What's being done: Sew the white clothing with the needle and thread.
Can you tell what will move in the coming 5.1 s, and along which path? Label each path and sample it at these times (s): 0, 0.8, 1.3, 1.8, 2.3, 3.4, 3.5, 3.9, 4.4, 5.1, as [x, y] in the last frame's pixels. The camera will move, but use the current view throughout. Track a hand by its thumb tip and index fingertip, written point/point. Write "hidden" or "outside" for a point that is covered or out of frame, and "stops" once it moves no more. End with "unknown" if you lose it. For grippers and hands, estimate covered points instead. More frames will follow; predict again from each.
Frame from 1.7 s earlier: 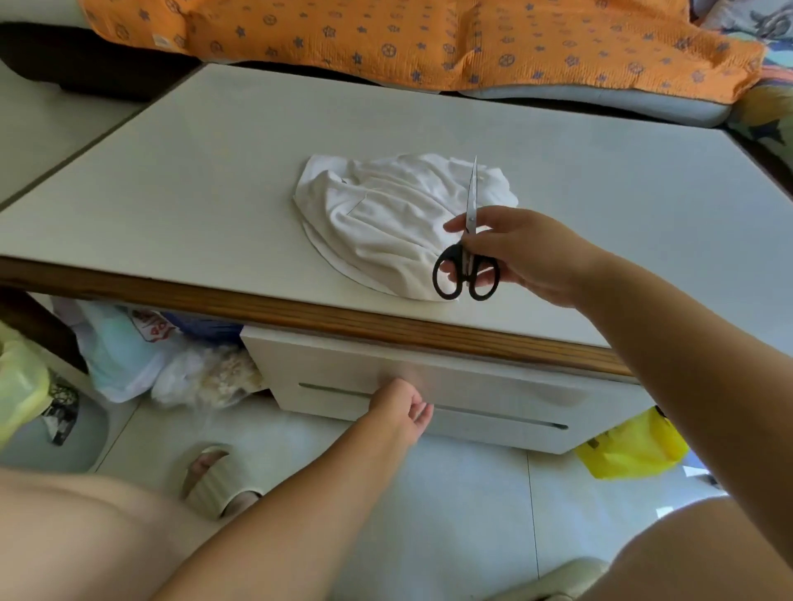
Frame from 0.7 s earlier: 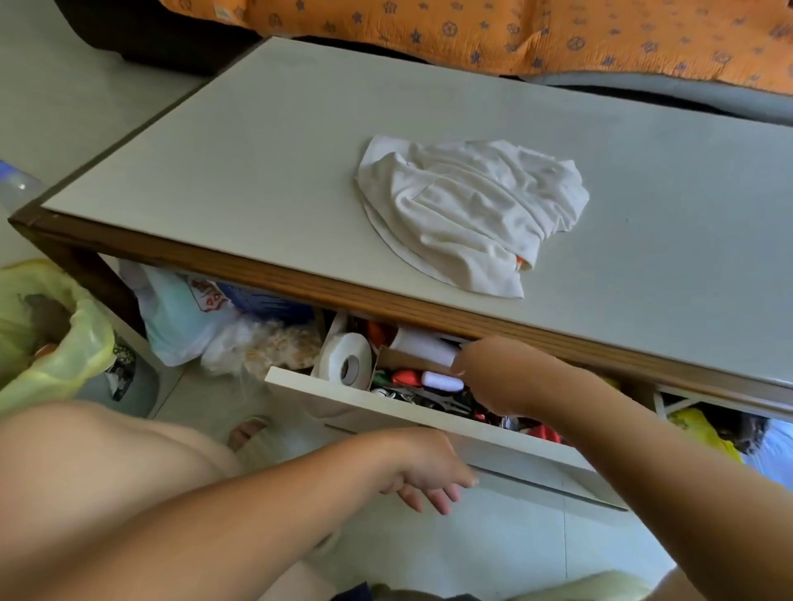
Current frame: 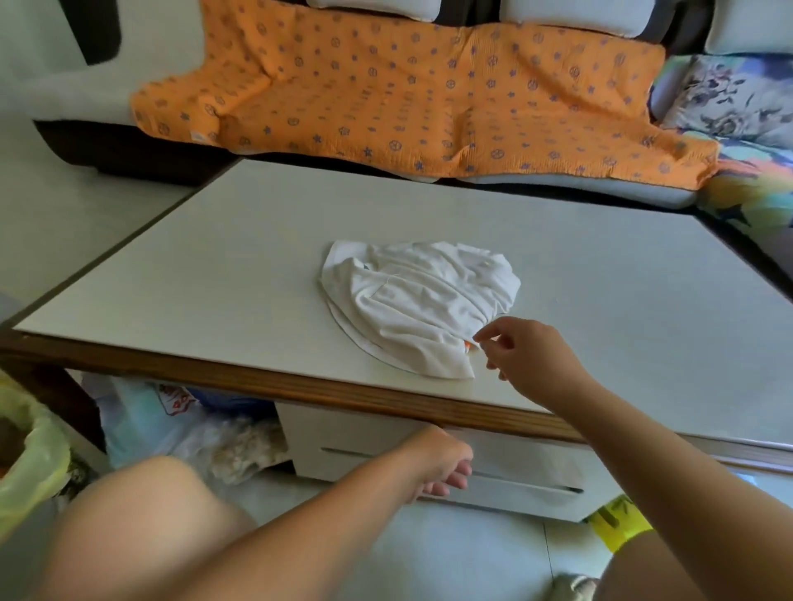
white table drawer: [452, 451] [453, 425] stops
sewing needle with white thread: hidden hidden [422, 257] [441, 259] [433, 244] [551, 218] [566, 219] [613, 216] [604, 216] [593, 217]
left hand: [464, 454]/[468, 459] [392, 289]/[388, 285] [422, 258]/[424, 261] [439, 258]/[441, 258] [445, 250]/[445, 251] [421, 266]/[428, 280] [408, 263]/[415, 277] [384, 268]/[389, 282] [363, 243]/[369, 257] [342, 244]/[352, 268]
right hand: [489, 338]/[473, 340] [421, 260]/[412, 263] [430, 266]/[419, 259] [473, 236]/[459, 242] [471, 249]/[469, 243] [553, 225]/[551, 221] [567, 226]/[564, 224] [595, 234]/[590, 230] [592, 236]/[588, 233] [577, 228]/[573, 221]

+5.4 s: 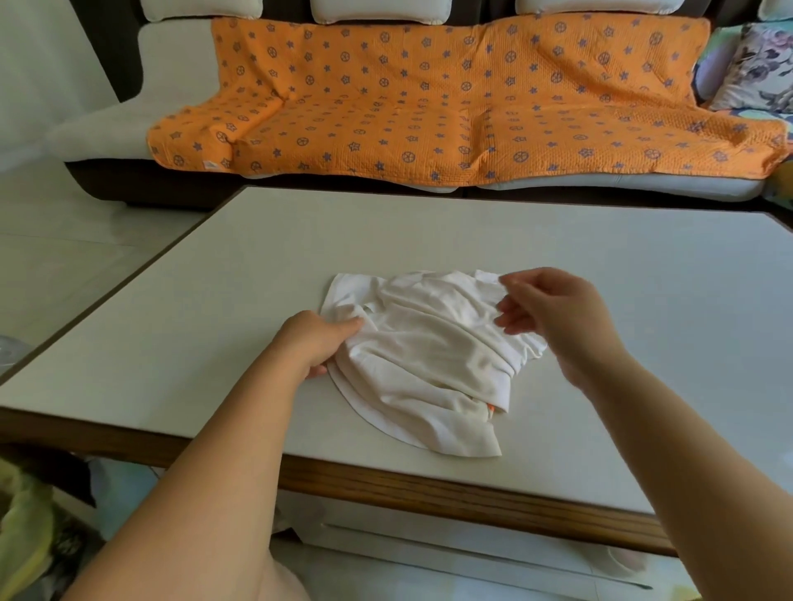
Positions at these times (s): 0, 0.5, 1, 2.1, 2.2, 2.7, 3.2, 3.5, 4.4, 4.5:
left hand: [356, 321]/[338, 342] [339, 288]/[336, 295] [344, 309]/[350, 313] [349, 319]/[340, 317] [344, 331]/[322, 315] [353, 373]/[360, 345] [411, 384]/[399, 343] [437, 391]/[411, 366] [315, 353]/[325, 328] [305, 354]/[321, 332]
right hand: [512, 289]/[502, 293] [471, 332]/[467, 341] [462, 333]/[456, 342] [421, 348]/[416, 354] [421, 358]/[416, 363] [463, 330]/[460, 328] [465, 347]/[464, 346] [469, 348]/[467, 345] [458, 348]/[456, 348] [455, 349]/[453, 349]

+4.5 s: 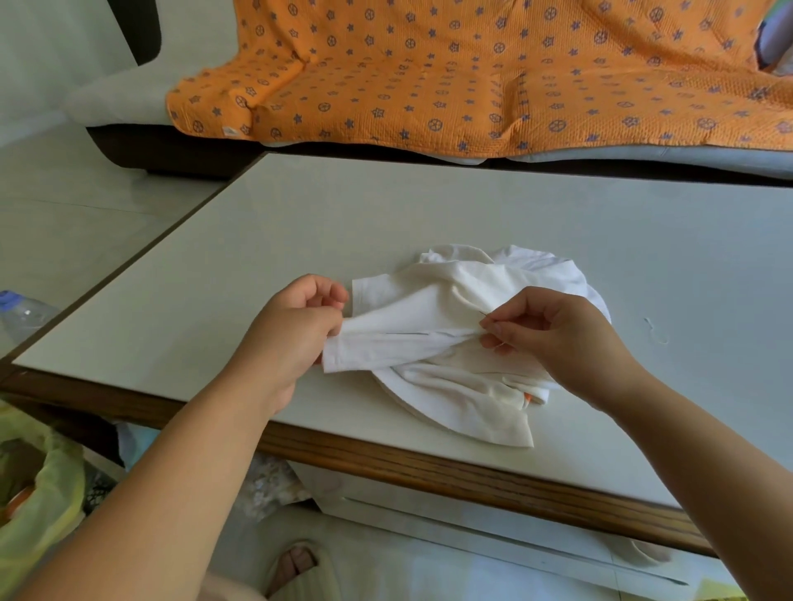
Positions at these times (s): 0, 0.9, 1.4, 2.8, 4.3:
white clothing: [461, 342] [467, 343] [488, 339] [508, 329] [506, 331]
sewing needle with white thread: hidden [507, 275] [547, 266] [607, 241] [563, 257]
left hand: [332, 327]/[350, 304] [471, 317]/[482, 320] [522, 282]/[532, 289] [487, 319]/[477, 320] [533, 283]/[538, 283]
right hand: [494, 328]/[492, 327] [525, 286]/[520, 273] [546, 296]/[542, 285] [609, 255]/[604, 262] [571, 276]/[569, 283]

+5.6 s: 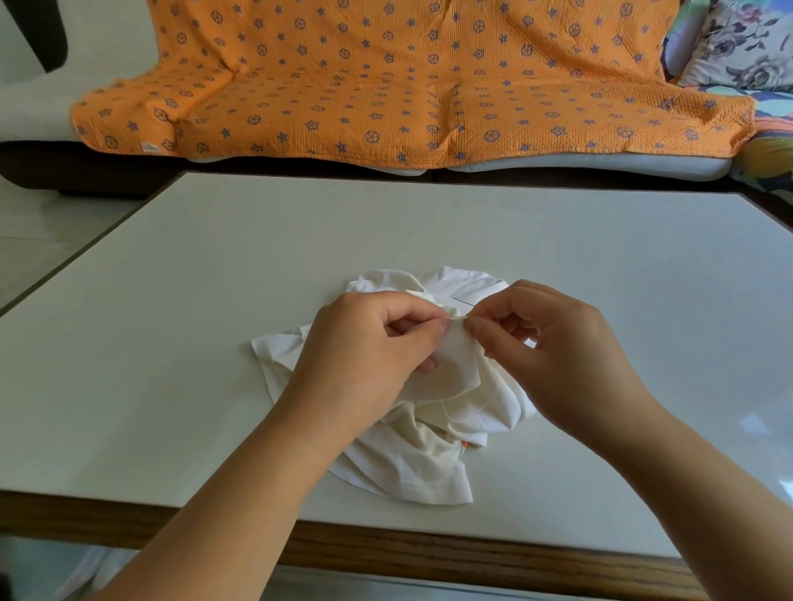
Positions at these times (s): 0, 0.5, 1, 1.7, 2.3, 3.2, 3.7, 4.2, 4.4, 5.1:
white clothing: [421, 384] [420, 383] [418, 385] [420, 388] [423, 391] [421, 388] [421, 390] [421, 400] [425, 401] [428, 390]
sewing needle with white thread: [465, 302] [463, 320] [455, 330] [458, 328] [458, 325] [455, 334] [457, 324] [462, 310] [456, 319] [548, 256]
left hand: [444, 320]/[456, 323] [431, 314]/[447, 317] [428, 317]/[444, 318] [451, 330]/[458, 331] [447, 320]/[461, 333] [438, 314]/[458, 323] [446, 323]/[462, 329] [451, 325]/[472, 328] [446, 332]/[469, 335] [453, 335]/[469, 328]
right hand: [473, 322]/[465, 328] [483, 344]/[465, 328] [479, 351]/[460, 348] [474, 350]/[460, 344] [465, 342]/[459, 339] [474, 354]/[442, 337] [482, 349]/[453, 341] [471, 327]/[471, 315] [462, 329]/[443, 323] [548, 253]/[538, 252]

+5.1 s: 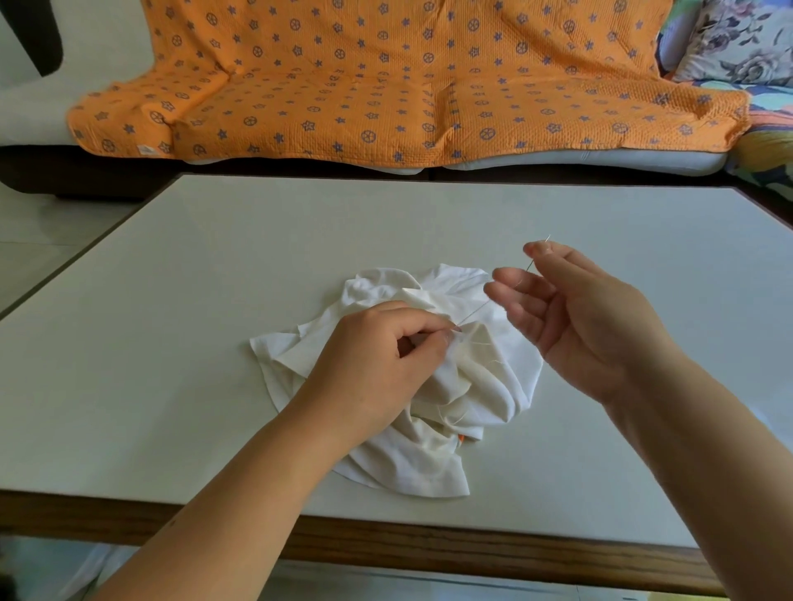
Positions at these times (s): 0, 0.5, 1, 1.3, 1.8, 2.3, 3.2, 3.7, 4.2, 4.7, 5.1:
sewing needle with white thread: [540, 252] [513, 271] [478, 311] [466, 305] [469, 305] [484, 289] [469, 299] [482, 292] stops
left hand: [448, 330]/[464, 323] [435, 334]/[454, 336] [434, 333]/[456, 333] [437, 333]/[455, 330] [439, 332]/[458, 335] [441, 337]/[456, 336] [442, 335]/[458, 331] [433, 335]/[442, 329] [426, 329]/[444, 329] [444, 318]/[455, 326] [445, 331]/[453, 325]
right hand: [540, 249]/[530, 248] [528, 262]/[517, 269] [488, 310]/[452, 319] [460, 337]/[457, 340] [469, 340]/[463, 341] [479, 306]/[479, 317] [458, 338]/[455, 339] [477, 327]/[475, 335] stops

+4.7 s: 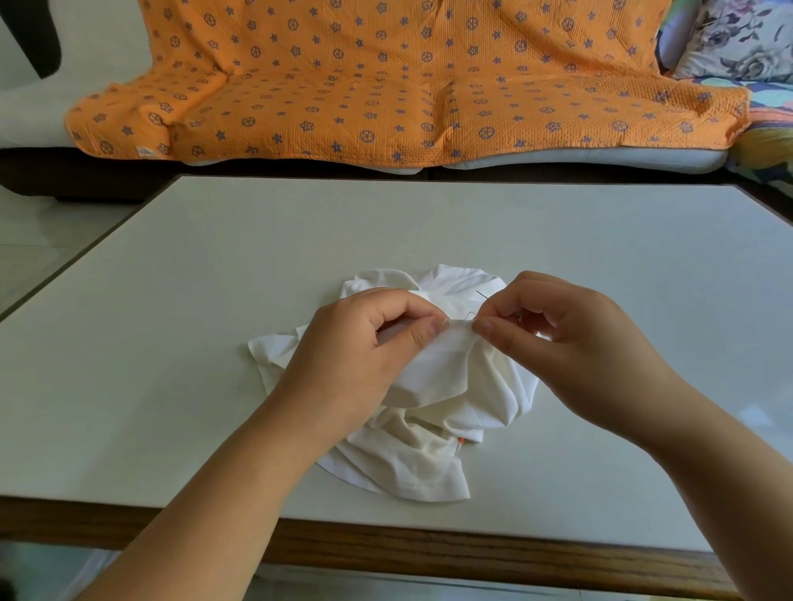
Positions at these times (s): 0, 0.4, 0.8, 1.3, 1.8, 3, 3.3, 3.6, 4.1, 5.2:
sewing needle with white thread: [482, 295] [480, 297] [490, 278] [459, 325] [463, 335] [460, 334] [460, 334] [458, 338] [462, 334] [457, 325]
left hand: [442, 320]/[453, 328] [443, 333]/[451, 327] [442, 332]/[457, 335] [439, 333]/[455, 336] [437, 332]/[452, 339] [433, 331]/[448, 338] [433, 330]/[448, 339] [434, 331]/[449, 339] [453, 338]/[460, 343] [450, 331]/[456, 342]
right hand: [480, 323]/[478, 338] [477, 327]/[474, 340] [502, 293]/[492, 261] [487, 325]/[466, 332] [488, 331]/[469, 339] [488, 334]/[472, 341] [490, 334]/[474, 341] [489, 336]/[472, 342] [476, 339]/[461, 349] [468, 332]/[454, 338]

